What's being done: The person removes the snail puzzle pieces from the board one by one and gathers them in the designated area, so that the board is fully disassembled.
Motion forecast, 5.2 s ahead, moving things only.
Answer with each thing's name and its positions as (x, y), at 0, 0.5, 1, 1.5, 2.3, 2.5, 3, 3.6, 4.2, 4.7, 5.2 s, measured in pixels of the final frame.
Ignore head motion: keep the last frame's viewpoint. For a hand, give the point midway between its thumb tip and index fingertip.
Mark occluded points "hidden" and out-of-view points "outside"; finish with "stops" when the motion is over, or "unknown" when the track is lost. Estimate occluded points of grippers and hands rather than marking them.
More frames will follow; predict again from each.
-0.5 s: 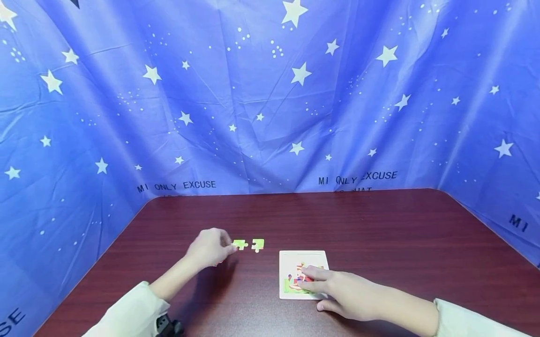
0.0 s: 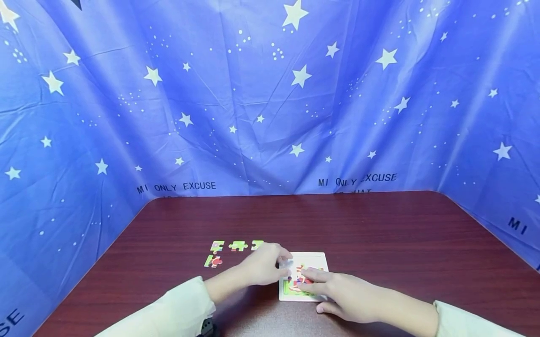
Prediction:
red and orange striped puzzle piece: (300, 273) (300, 274) (300, 274) (300, 273) (292, 262) (278, 260) (252, 263) (238, 263) stops
left hand: (294, 269) (301, 276) (301, 277) (302, 277) (293, 261) (280, 258) (252, 260) (238, 262) (236, 263) (243, 255) (292, 263)
right hand: (311, 300) (311, 301) (317, 308) stops

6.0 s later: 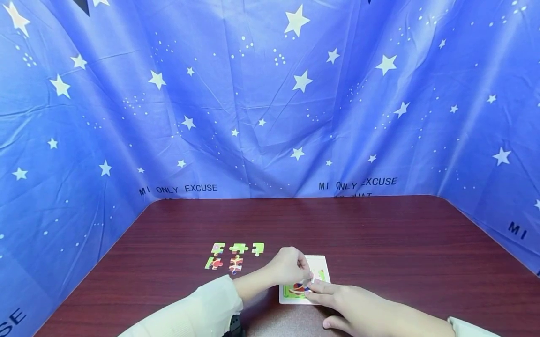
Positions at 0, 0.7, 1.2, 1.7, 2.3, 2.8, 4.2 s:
pink and green puzzle piece: (318, 275) (319, 276) (319, 276) (319, 275) (312, 270) (294, 263) (260, 267)
left hand: (314, 280) (315, 278) (316, 278) (315, 277) (309, 270) (293, 262) (259, 267)

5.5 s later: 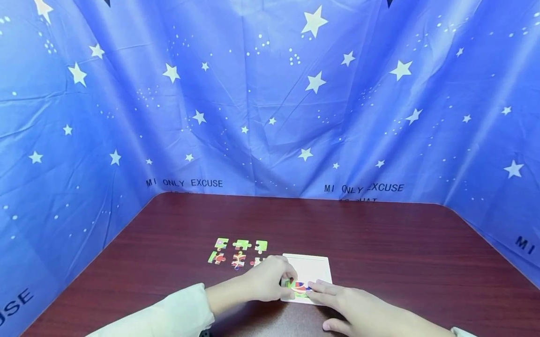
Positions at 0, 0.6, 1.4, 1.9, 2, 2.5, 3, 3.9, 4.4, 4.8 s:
green corner puzzle piece: (292, 287) (290, 287) (290, 286) (292, 286) (293, 286) (296, 285) (281, 278) (210, 277) stops
left hand: (299, 290) (298, 290) (296, 287) (298, 280) (299, 278) (302, 281) (282, 277) (211, 277) stops
right hand: (318, 313) (318, 307) (311, 303) stops

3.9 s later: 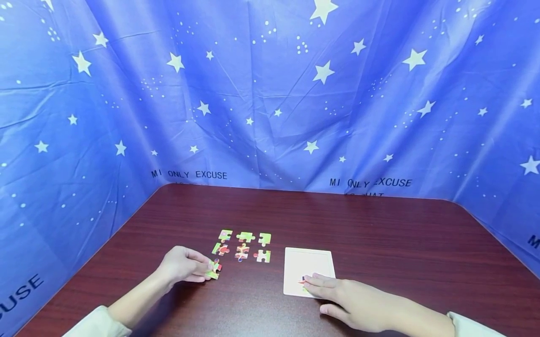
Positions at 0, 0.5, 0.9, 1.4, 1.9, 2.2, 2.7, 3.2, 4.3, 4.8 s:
left hand: (214, 270) (209, 270) (210, 269) (211, 269) (225, 257) (262, 261) (300, 285) (304, 288) (303, 285) (313, 283)
right hand: (315, 298) (315, 300) (315, 300) (315, 300) (314, 302) (315, 303) (315, 303) (316, 305) (332, 310) (332, 310)

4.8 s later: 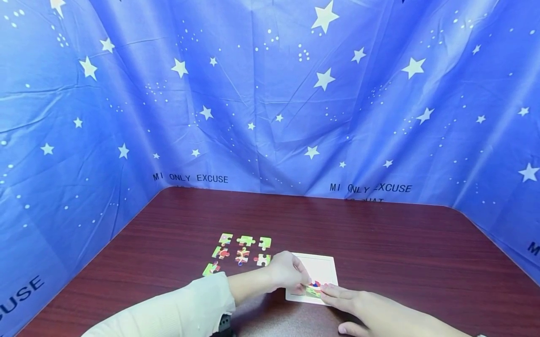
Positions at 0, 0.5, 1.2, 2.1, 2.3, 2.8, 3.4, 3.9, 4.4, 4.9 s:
blue, red and green puzzle piece: (313, 289) (313, 289) (299, 282) (262, 287) (253, 285) (244, 282) (238, 275) stops
left hand: (313, 287) (314, 286) (299, 279) (261, 286) (254, 283) (243, 281) (235, 275) stops

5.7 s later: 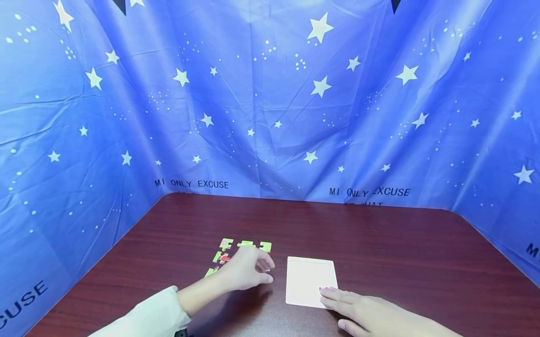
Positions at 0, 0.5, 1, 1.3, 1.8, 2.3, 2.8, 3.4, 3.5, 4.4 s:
green and red corner puzzle piece: (325, 290) (325, 290) (325, 290) (325, 290) (328, 296) (327, 295) (319, 284) (292, 271) (284, 269) (261, 282)
left hand: (276, 277) (310, 294) (318, 297) (319, 297) (327, 298) (323, 296) (318, 285) (294, 271) (287, 269) (263, 280)
right hand: (333, 313) (335, 315) (333, 314) (335, 316) (345, 321) (345, 323) (338, 318) (309, 298) (304, 293) (299, 287)

